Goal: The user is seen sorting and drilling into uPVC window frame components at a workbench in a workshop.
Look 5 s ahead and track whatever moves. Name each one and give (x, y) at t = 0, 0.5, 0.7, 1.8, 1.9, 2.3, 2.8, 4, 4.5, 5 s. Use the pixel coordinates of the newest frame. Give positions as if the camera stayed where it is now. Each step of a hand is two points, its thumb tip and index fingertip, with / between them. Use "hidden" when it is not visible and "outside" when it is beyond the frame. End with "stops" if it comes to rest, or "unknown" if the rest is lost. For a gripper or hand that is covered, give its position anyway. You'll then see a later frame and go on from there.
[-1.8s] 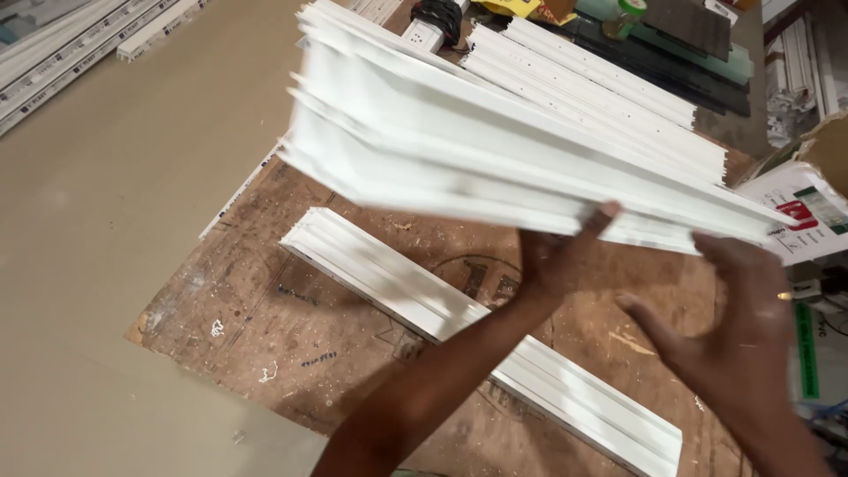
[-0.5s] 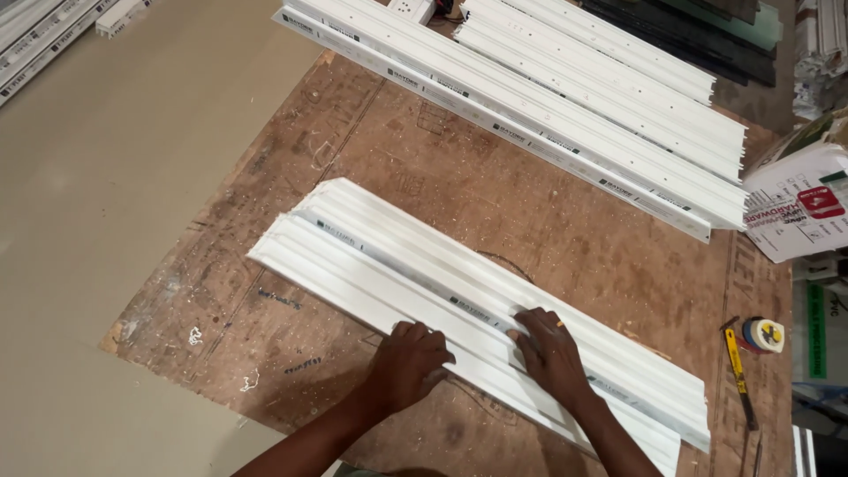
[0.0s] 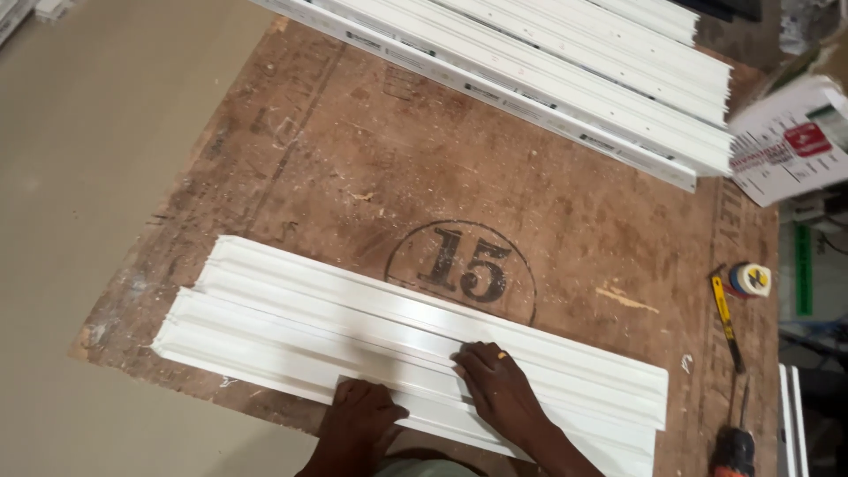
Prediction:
white uPVC frame profile: (408, 387) (396, 384) (402, 396) (429, 432) (429, 412) (432, 397) (417, 440) (399, 421) (394, 418) (379, 417)
orange and black cordless drill: (733, 457) (733, 457) (733, 457) (733, 457) outside outside (701, 471) outside outside outside
left hand: (398, 432)/(403, 415) (416, 441)/(429, 418) (420, 444)/(436, 428) outside/(584, 436) outside/(576, 428) (575, 462)/(565, 405) outside/(600, 444) outside/(577, 417) outside/(572, 412) outside/(691, 425)
right hand: (461, 372)/(457, 355) (529, 453)/(532, 430) outside/(548, 459) outside/(701, 461) outside/(761, 466) outside/(766, 466) outside/(754, 461) outside outside outside/(659, 466)

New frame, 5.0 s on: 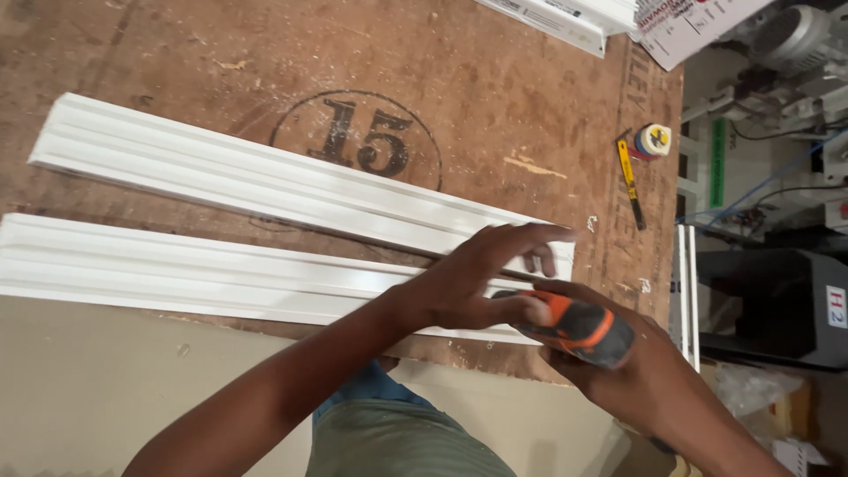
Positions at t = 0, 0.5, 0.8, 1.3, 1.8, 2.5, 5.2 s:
white uPVC frame profile: (278, 285) (278, 285) (278, 285) (278, 285) (278, 285) (278, 285) (331, 311)
orange and black cordless drill: (572, 325) (585, 315) (587, 312) (586, 307) (586, 305) (588, 308) outside
left hand: (542, 325)/(566, 235) (593, 310)/(611, 293) (591, 305)/(606, 285) (585, 299)/(604, 266) (584, 295)/(600, 264) (582, 300)/(593, 268) (131, 322)/(214, 246)
right hand: (548, 358)/(547, 291) (549, 339)/(551, 312) (547, 337)/(545, 302) (551, 334)/(541, 293) (554, 333)/(544, 297) (550, 334)/(550, 302) outside

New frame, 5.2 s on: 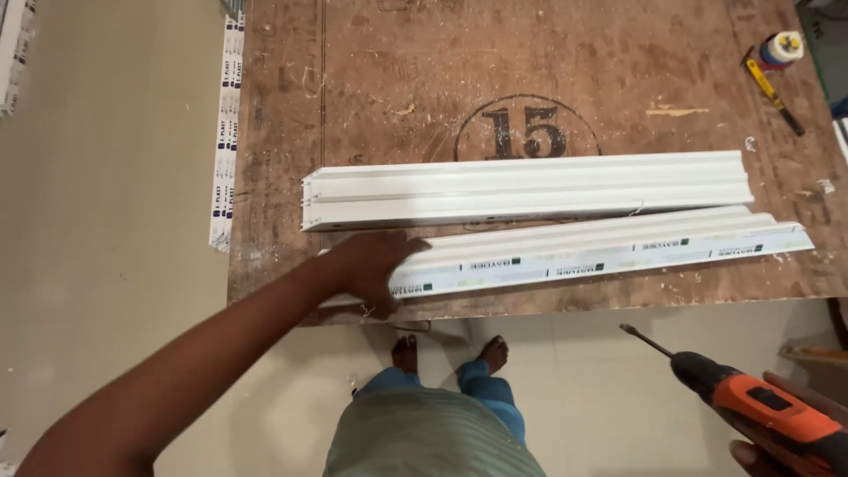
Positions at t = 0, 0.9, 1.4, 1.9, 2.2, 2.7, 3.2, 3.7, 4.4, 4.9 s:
white uPVC frame profile: (556, 258) (544, 249) (524, 266) stops
orange and black cordless drill: (775, 413) (716, 420) (641, 370) (523, 275) (503, 271) (504, 263) (502, 257) (476, 205) (483, 200) (473, 202)
left hand: (389, 314)/(425, 241) (405, 305)/(440, 215) (430, 306)/(456, 238) (436, 307)/(446, 227) (437, 307)/(449, 228) (437, 304)/(450, 228) (438, 305)/(449, 227) (465, 225)/(486, 130) (502, 215)/(522, 165) (489, 215)/(502, 152)
right hand: (789, 424)/(805, 380) (692, 443)/(697, 374) (610, 402)/(624, 330) (505, 307)/(503, 238) (489, 305)/(481, 236) (490, 297)/(488, 234) (486, 290)/(485, 231) (469, 255)/(469, 219) (479, 252)/(494, 240) (480, 248)/(491, 234)

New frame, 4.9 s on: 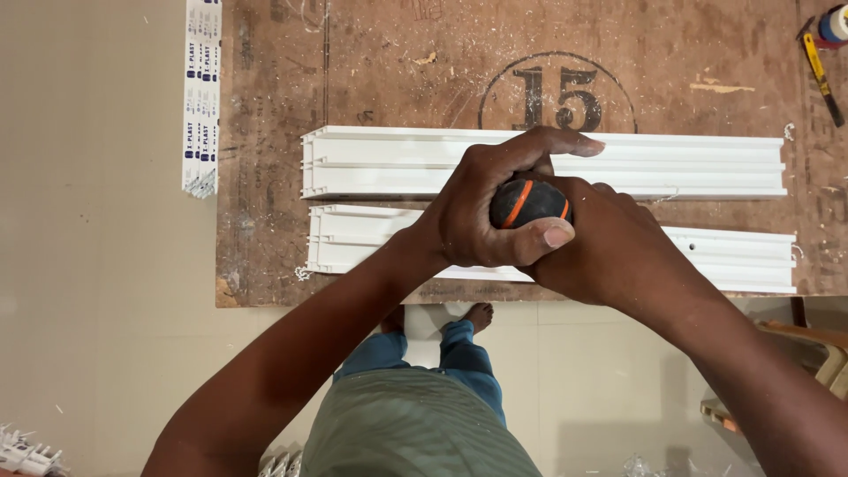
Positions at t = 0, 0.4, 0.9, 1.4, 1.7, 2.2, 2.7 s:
orange and black cordless drill: (530, 204) (526, 207) (531, 207) (534, 208) (525, 214) (537, 205) (579, 232)
left hand: (565, 238)/(581, 150) (562, 242)/(576, 152) (564, 240)/(588, 146) (569, 243)/(585, 151) (559, 243)/(578, 154) (561, 244)/(587, 167) (384, 337)/(387, 307)
right hand: (527, 255)/(540, 237) (524, 258)/(542, 231) (524, 259)/(539, 224) (531, 257)/(550, 231) (523, 260)/(540, 230) (519, 260)/(537, 240) (541, 284)/(533, 232)

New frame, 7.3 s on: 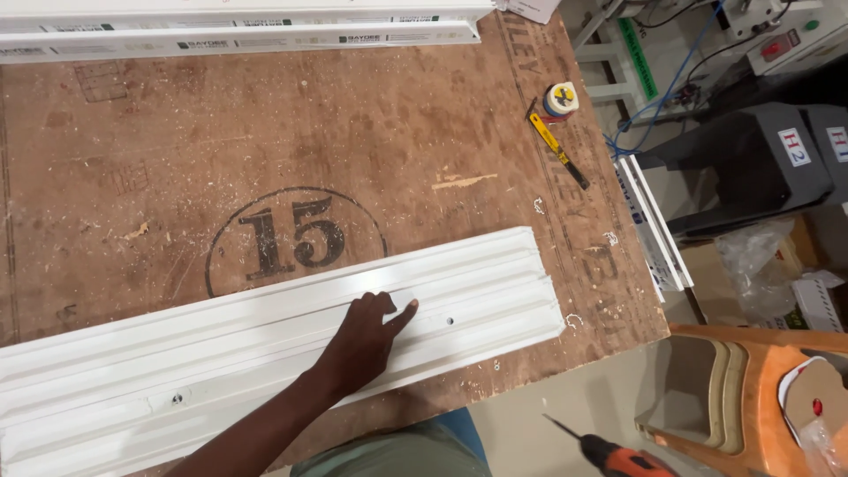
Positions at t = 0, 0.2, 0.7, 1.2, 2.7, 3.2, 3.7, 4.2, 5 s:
orange and black cordless drill: hidden (678, 446) (633, 323) (608, 295) (613, 339) (555, 332) (553, 328) (529, 292) (540, 290)
left hand: (378, 337)/(412, 306) (385, 349)/(421, 322) (406, 350)/(425, 327) (400, 351)/(427, 326) (430, 342)/(430, 284) (428, 338)/(431, 281) (430, 336)/(427, 278) (505, 313)/(500, 209) (564, 328)/(592, 261)

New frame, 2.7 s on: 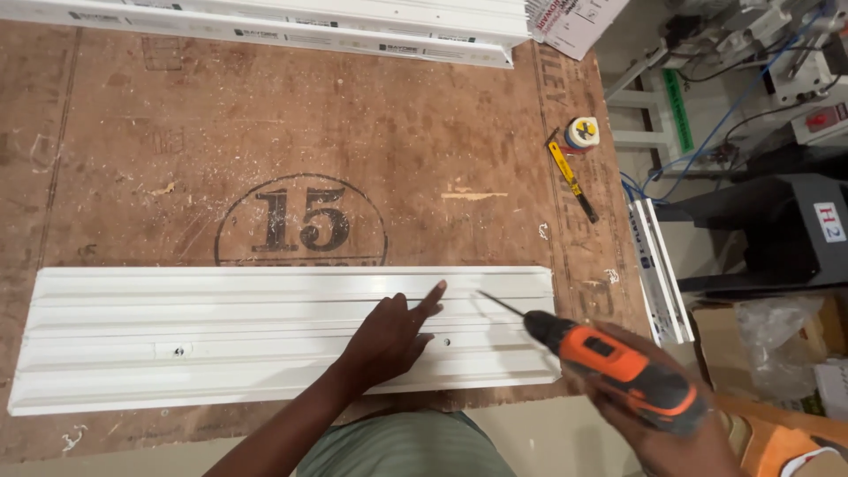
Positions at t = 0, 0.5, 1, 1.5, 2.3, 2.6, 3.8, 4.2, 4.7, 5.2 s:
orange and black cordless drill: (616, 367) (557, 350) (556, 345) (537, 303) (547, 298) (545, 298) (524, 300) (524, 295) (521, 294) (519, 300)
left hand: (430, 340)/(439, 282) (430, 336)/(441, 279) (432, 334)/(438, 276) (507, 312)/(519, 211) (563, 333)/(604, 277) (557, 333)/(599, 283) (529, 318)/(554, 281) (530, 310)/(554, 268) (533, 307)/(552, 252) (535, 318)/(548, 248)
right hand: (595, 394)/(604, 331) (535, 379)/(543, 318) (535, 374)/(542, 316) (512, 339)/(512, 289) (511, 341)/(530, 305) (512, 340)/(527, 311) (511, 343)/(516, 311) (519, 339)/(514, 301) (525, 338)/(507, 278) (519, 338)/(500, 281)

